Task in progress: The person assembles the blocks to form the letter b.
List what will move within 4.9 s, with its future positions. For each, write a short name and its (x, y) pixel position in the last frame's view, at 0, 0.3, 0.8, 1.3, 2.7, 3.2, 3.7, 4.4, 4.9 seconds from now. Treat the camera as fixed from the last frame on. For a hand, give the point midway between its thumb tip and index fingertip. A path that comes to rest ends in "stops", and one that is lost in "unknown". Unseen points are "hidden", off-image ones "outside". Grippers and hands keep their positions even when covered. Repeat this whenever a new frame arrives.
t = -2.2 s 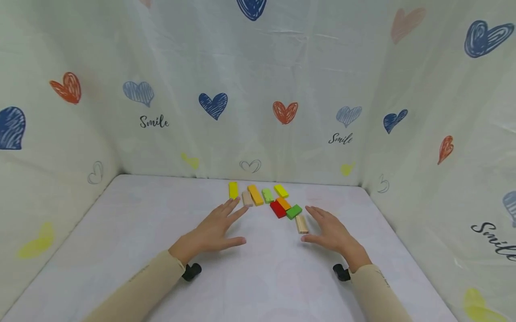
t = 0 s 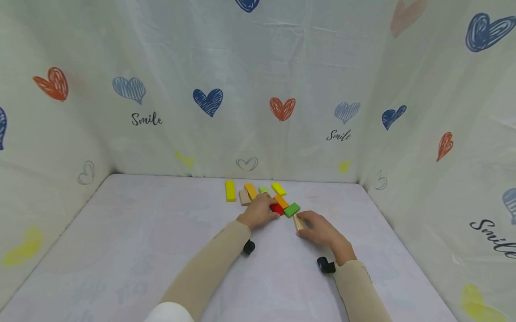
red block: (277, 209) (277, 210) (271, 215) (262, 219) (238, 230) stops
long natural wood block: (298, 223) (298, 223) (295, 225) (287, 230) (264, 239) (254, 242) (250, 244) (244, 245) (242, 247)
left hand: (276, 211) (276, 211) (269, 216) (259, 222) (235, 232) stops
right hand: (296, 225) (296, 226) (293, 228) (285, 232) (261, 242) (250, 246) (248, 247) (244, 250) (241, 251)

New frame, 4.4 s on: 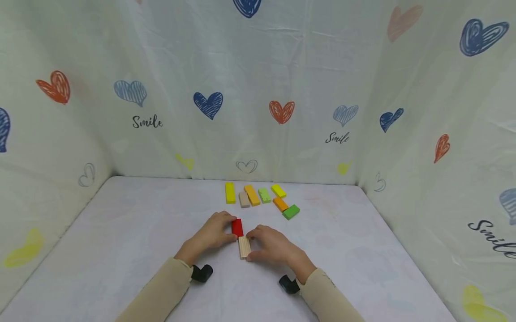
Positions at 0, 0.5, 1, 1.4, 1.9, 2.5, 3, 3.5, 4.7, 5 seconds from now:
red block: (237, 228) (238, 229) (238, 228) (238, 228) (237, 228) (235, 229) (231, 234) stops
long natural wood block: (244, 247) (242, 248) (239, 248) (238, 248) (238, 249) (236, 250) (231, 254) (230, 258) stops
left hand: (233, 231) (234, 232) (234, 234) (234, 234) (234, 234) (231, 236) (227, 240) (226, 243) (229, 251) (228, 252)
right hand: (243, 251) (241, 252) (237, 252) (236, 252) (235, 252) (232, 253) (228, 258) (227, 262) (235, 216) (229, 204)

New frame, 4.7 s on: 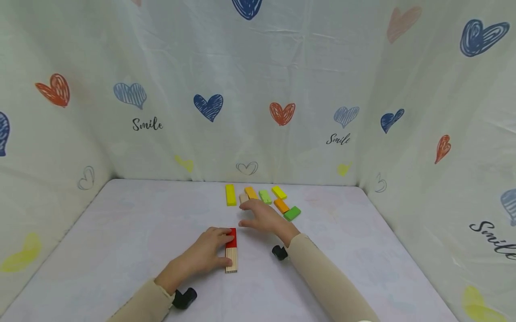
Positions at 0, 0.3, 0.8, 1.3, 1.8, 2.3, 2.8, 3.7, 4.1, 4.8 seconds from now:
red block: (231, 239) (231, 239) (231, 239) (231, 239) (231, 239) (231, 239) (231, 239) (231, 243) (232, 247) (232, 251)
long natural wood block: (231, 260) (231, 260) (231, 260) (231, 260) (231, 260) (231, 260) (231, 260) (231, 265) (231, 270) (232, 275)
long yellow block: (231, 195) (231, 195) (231, 195) (230, 196) (228, 202) (230, 211) (231, 216) (230, 220) (230, 223) (231, 226)
left hand: (230, 253) (229, 254) (229, 255) (229, 255) (229, 256) (228, 256) (229, 256) (230, 260) (230, 265) (231, 267)
right hand: (236, 218) (230, 206) (229, 197) (225, 196) (223, 204) (225, 213) (226, 219) (226, 223) (226, 226) (227, 229)

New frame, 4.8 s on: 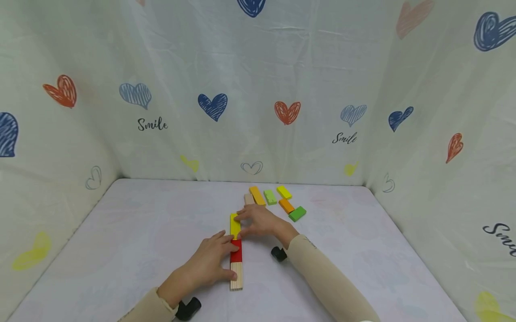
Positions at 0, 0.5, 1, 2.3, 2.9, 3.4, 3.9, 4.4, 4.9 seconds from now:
long orange block: (257, 196) (257, 196) (257, 196) (258, 201) (258, 204) (261, 211) (260, 221) (252, 216) (239, 208)
right hand: (232, 229) (232, 230) (238, 217) (252, 206) (255, 207) (257, 214) (256, 225) (248, 219) (234, 209)

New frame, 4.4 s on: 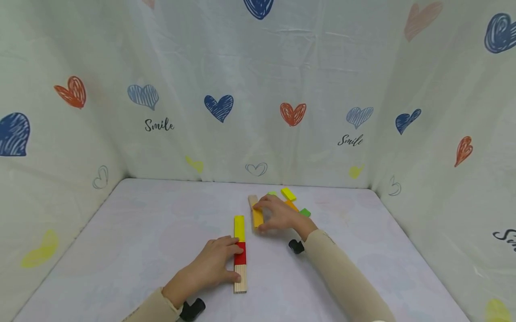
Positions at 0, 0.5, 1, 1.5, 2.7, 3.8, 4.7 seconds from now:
long orange block: (257, 217) (245, 209) (241, 205) stops
right hand: (252, 220) (239, 210) (236, 206) stops

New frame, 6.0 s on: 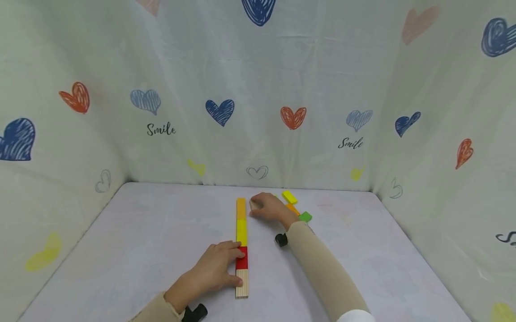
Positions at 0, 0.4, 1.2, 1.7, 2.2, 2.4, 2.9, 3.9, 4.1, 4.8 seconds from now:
short natural wood block: (254, 206) (254, 209) (254, 213) (254, 213) (255, 216) (255, 217) (257, 223) (257, 233) (257, 236) (256, 238)
right hand: (248, 207) (249, 210) (249, 215) (252, 216) (254, 219) (254, 220) (256, 225) (257, 236) (257, 238) (255, 241)

